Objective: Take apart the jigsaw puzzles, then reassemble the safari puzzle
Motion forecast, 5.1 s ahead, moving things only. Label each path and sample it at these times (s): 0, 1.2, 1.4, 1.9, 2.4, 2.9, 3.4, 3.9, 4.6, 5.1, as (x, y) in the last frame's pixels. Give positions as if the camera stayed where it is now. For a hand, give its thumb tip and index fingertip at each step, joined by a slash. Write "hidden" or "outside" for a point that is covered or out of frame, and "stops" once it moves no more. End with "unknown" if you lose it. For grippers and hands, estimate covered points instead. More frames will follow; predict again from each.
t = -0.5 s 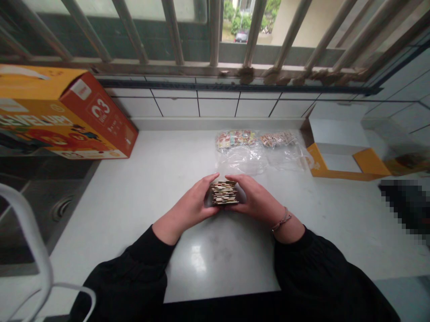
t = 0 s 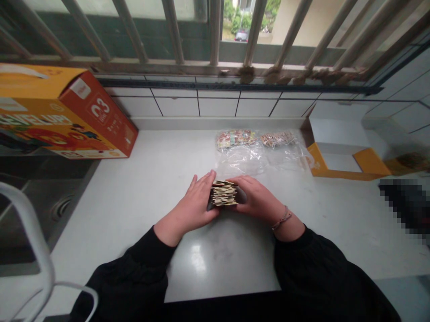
left hand: (216, 208)/(218, 173) (225, 207)/(227, 179) (227, 207)/(225, 180) (226, 207)/(227, 180) (226, 207)/(226, 181) (226, 208)/(225, 181) (225, 203)/(225, 172) (225, 207)/(228, 179) stops
right hand: (228, 205)/(225, 185) (229, 203)/(224, 178) (231, 206)/(227, 176) (236, 190)/(230, 176) (243, 191)/(245, 194) (240, 193)/(239, 194) (231, 184)/(226, 172) (232, 187)/(227, 176) (226, 191)/(226, 178) (238, 183)/(237, 177)

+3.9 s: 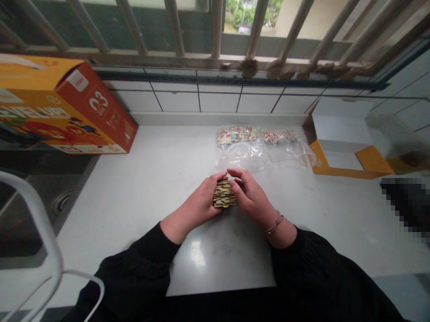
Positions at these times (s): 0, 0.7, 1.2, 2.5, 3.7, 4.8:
stack of jigsaw pieces: (224, 193) (223, 188) (225, 187) (224, 188) (225, 188) (215, 183)
right hand: (232, 183)/(228, 172) (226, 187)/(226, 175) (238, 179)/(237, 174) (233, 183)/(236, 185) (227, 204)/(227, 174) (224, 188)/(231, 173)

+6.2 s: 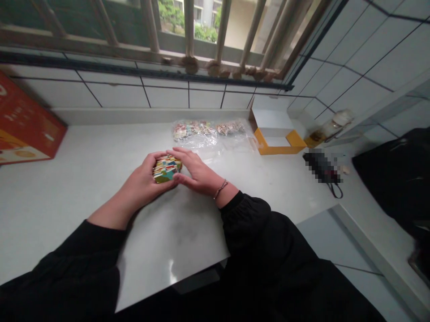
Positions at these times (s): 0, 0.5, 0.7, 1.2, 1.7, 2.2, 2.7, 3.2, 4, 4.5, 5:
stack of jigsaw pieces: (166, 168) (165, 170) (166, 170) (169, 174) (173, 177) (178, 173) (175, 175) stops
empty clear plastic bag: (198, 145) (209, 131) (210, 129) (207, 135) stops
left hand: (180, 182)/(168, 156) (176, 181)/(165, 160) (175, 181)/(165, 161) (178, 189)/(171, 160) (176, 191)/(175, 161) (182, 194)/(169, 151) (180, 185)/(175, 164) (181, 187)/(178, 167) (180, 184)/(175, 165) (174, 175)/(172, 162) (151, 160)/(162, 166)
right hand: (169, 179)/(166, 153) (201, 143)/(198, 134) (202, 143)/(199, 134) (165, 185)/(166, 155) (173, 189)/(166, 168) (170, 172)/(176, 162) (172, 167)/(179, 167) (172, 172)/(174, 161) (190, 159)/(195, 153) (192, 161)/(188, 157) (174, 184)/(170, 164)

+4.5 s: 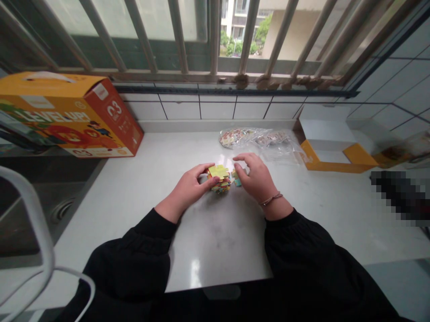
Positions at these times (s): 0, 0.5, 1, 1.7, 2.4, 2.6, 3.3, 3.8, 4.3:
stack of jigsaw pieces: (219, 178) (220, 179) (218, 180) (217, 181) (218, 181) (219, 181) (216, 182) (220, 202) (220, 202)
green and red jigsaw piece: hidden hidden hidden hidden (179, 166) (151, 169) stops
green and cream jigsaw piece: hidden hidden hidden hidden hidden hidden hidden (210, 181) (201, 181)
light blue and yellow jigsaw piece: hidden hidden hidden hidden (220, 176) (222, 172) (247, 163) (265, 167) hidden
left hand: (220, 179)/(216, 166) (204, 163)/(208, 168) (194, 168)/(189, 173) (214, 175)/(212, 171) (185, 167)/(175, 156) (210, 180)/(207, 163) (215, 184)/(212, 173) (198, 171)/(198, 165) (198, 168)/(197, 160)
right hand: (235, 167)/(232, 162) (218, 187)/(217, 168) (227, 172)/(227, 166) (223, 177)/(220, 170) (222, 179)/(222, 170) (224, 176)/(224, 167) (248, 163)/(251, 158) (271, 168)/(273, 166) (250, 166)/(251, 161)

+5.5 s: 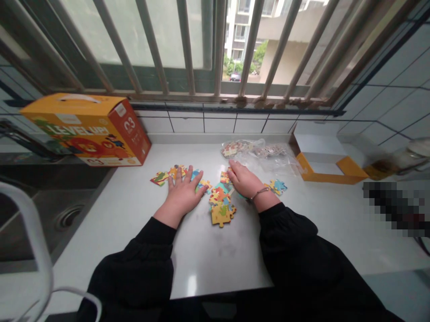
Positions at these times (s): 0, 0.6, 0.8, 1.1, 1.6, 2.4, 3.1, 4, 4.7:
stack of jigsaw pieces: (222, 205) (222, 205) (222, 205) (222, 205) (220, 219) (217, 226) (216, 226) (212, 226) (236, 240)
green and red jigsaw piece: (159, 178) (159, 178) (159, 178) (159, 178) (159, 178) (159, 178) (147, 178) (140, 178) (140, 178)
yellow and green jigsaw piece: (220, 215) (220, 215) (220, 215) (220, 215) (220, 228) hidden hidden hidden hidden
yellow jigsaw piece: hidden (225, 174) (217, 173) (207, 168) stops
left hand: (206, 186)/(202, 173) (225, 189)/(227, 182) (217, 184)/(218, 180) (212, 184)/(210, 176) (211, 193)/(209, 177) (194, 194)/(191, 180) (181, 178)/(176, 168) (200, 190)/(202, 175) (216, 205)/(224, 196)
right hand: (228, 173)/(228, 163) (237, 178)/(232, 174) (241, 178)/(239, 174) (231, 184)/(231, 174) (207, 208)/(208, 184) (203, 231)/(206, 202) (203, 230)/(206, 202) (191, 247)/(196, 209) (226, 250)/(223, 218)

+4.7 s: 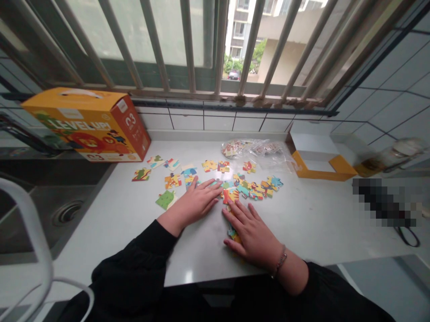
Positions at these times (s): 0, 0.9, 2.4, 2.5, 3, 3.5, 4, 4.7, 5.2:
stack of jigsaw pieces: (235, 231) (272, 227) hidden hidden hidden hidden hidden hidden hidden
light blue and yellow jigsaw piece: (275, 182) (275, 182) (291, 180) (298, 181) (300, 181) (300, 181) (302, 183) (265, 174) (241, 165)
left hand: (216, 199)/(224, 191) (225, 207)/(223, 208) (258, 240)/(255, 209) (253, 222)/(250, 196) (241, 197)/(239, 180) (237, 198)/(233, 180) (241, 210)/(235, 186) (241, 212)/(234, 187) (237, 208)/(230, 184)
right hand: (226, 242)/(222, 212) (270, 225)/(273, 205) (263, 194)/(267, 179) (267, 191)/(273, 178) (256, 194)/(256, 179) (248, 201)/(247, 185) (278, 196)/(283, 182) (257, 190)/(262, 177) (243, 195)/(248, 178)

